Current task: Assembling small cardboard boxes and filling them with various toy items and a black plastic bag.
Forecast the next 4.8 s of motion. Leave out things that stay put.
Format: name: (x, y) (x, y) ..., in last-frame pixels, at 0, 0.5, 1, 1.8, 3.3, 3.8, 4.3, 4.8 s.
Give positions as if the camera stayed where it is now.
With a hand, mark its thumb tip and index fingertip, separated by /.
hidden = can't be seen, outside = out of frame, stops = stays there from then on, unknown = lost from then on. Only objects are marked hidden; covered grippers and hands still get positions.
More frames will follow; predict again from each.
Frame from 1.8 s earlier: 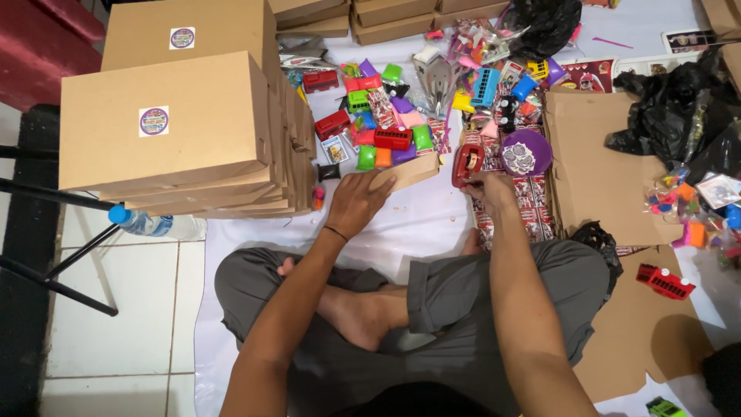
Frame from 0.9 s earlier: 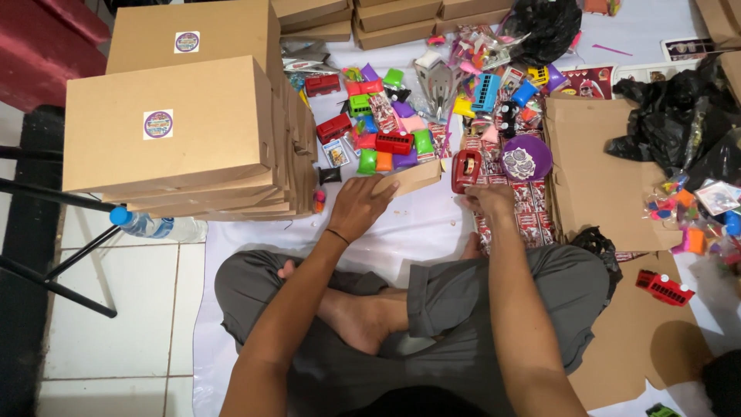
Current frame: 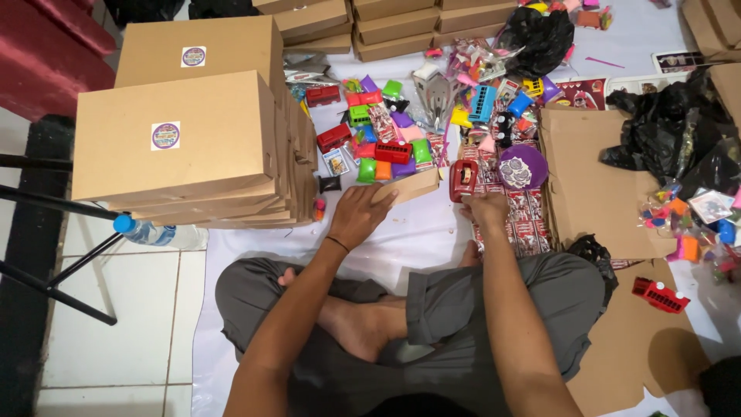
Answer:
right hand: (465, 199)/(472, 200) (463, 201)/(468, 200) (467, 206)/(469, 203) (421, 193)/(422, 184) (411, 200)/(420, 199) (411, 201)/(421, 200) (408, 199)/(421, 202) (421, 189)/(428, 202)

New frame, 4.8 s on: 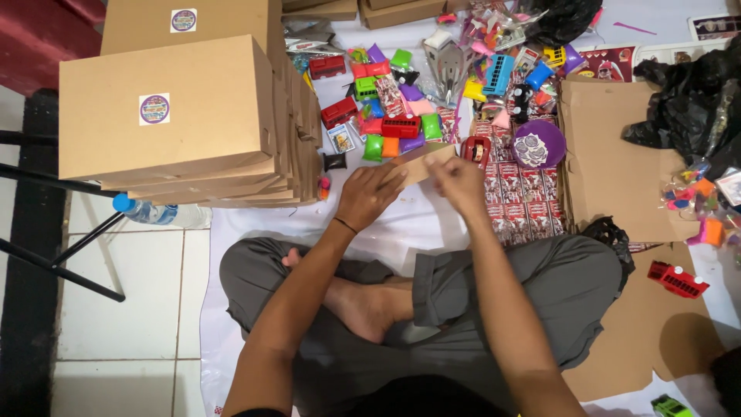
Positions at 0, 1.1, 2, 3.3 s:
closed cardboard box with round sticker: (412, 166) (410, 158) outside outside
left hand: (402, 184)/(405, 175) (405, 182)/(414, 169) (412, 220)/(422, 191) (414, 215)/(417, 200)
right hand: (430, 167)/(438, 180) (464, 151)/(470, 153) (459, 30)/(453, 27) (272, 14)/(271, 27)

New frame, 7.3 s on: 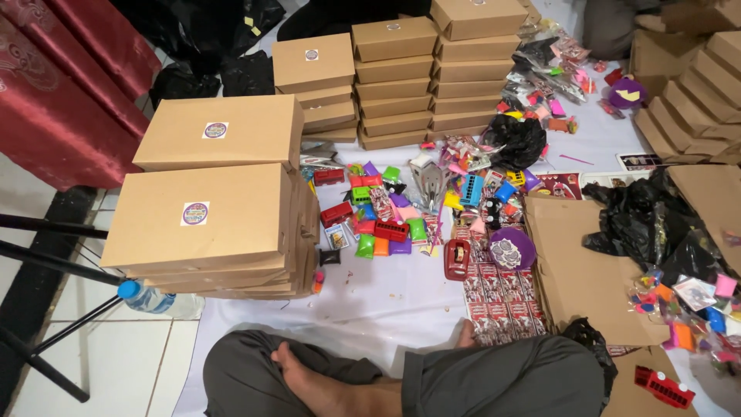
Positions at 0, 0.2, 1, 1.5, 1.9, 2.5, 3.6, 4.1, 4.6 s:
flat cardboard box blank: (588, 269) (588, 269) (588, 269) (585, 258) (583, 260) (578, 231) (370, 253) (398, 266) (403, 258)

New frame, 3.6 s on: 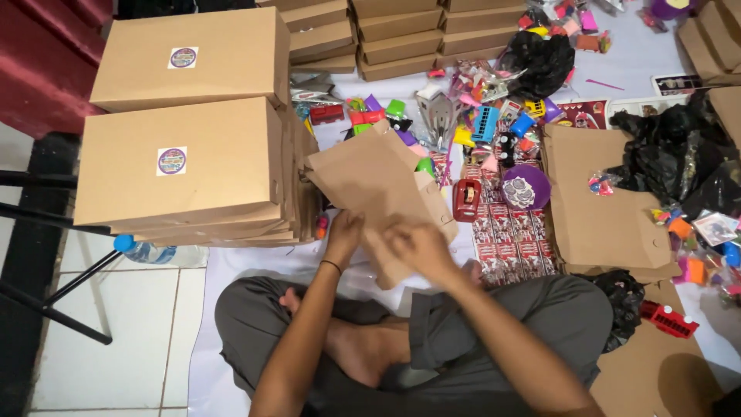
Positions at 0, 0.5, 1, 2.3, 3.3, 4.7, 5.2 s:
flat cardboard box blank: (380, 197) (410, 210) (418, 204) (398, 238) (396, 226) (403, 234) (404, 237)
left hand: (361, 217)/(362, 217) (367, 221)/(369, 218) (372, 200)/(349, 174) (393, 253)/(395, 250) (390, 217)/(388, 220) (402, 214)/(401, 212) (396, 212)/(395, 210)
right hand: (392, 238)/(389, 234) (454, 182)/(455, 188) (468, 176)/(470, 181) (400, 247)/(404, 244) (402, 224)/(403, 228) (412, 211)/(413, 213) (409, 214)/(409, 213)

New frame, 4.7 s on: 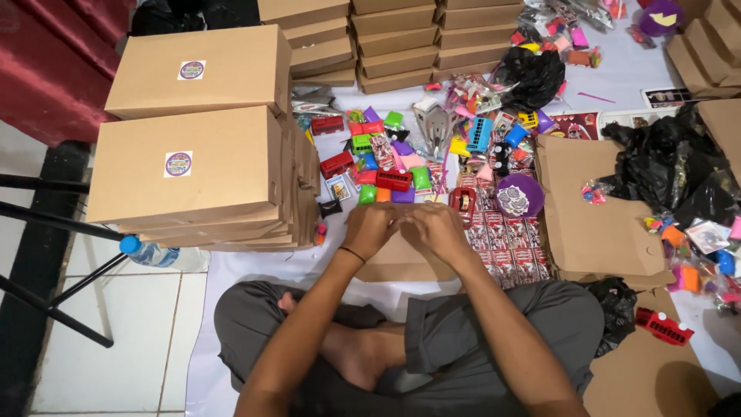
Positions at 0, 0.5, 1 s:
left hand: (400, 224)/(399, 221) (394, 221)/(393, 220) (394, 205)/(396, 190)

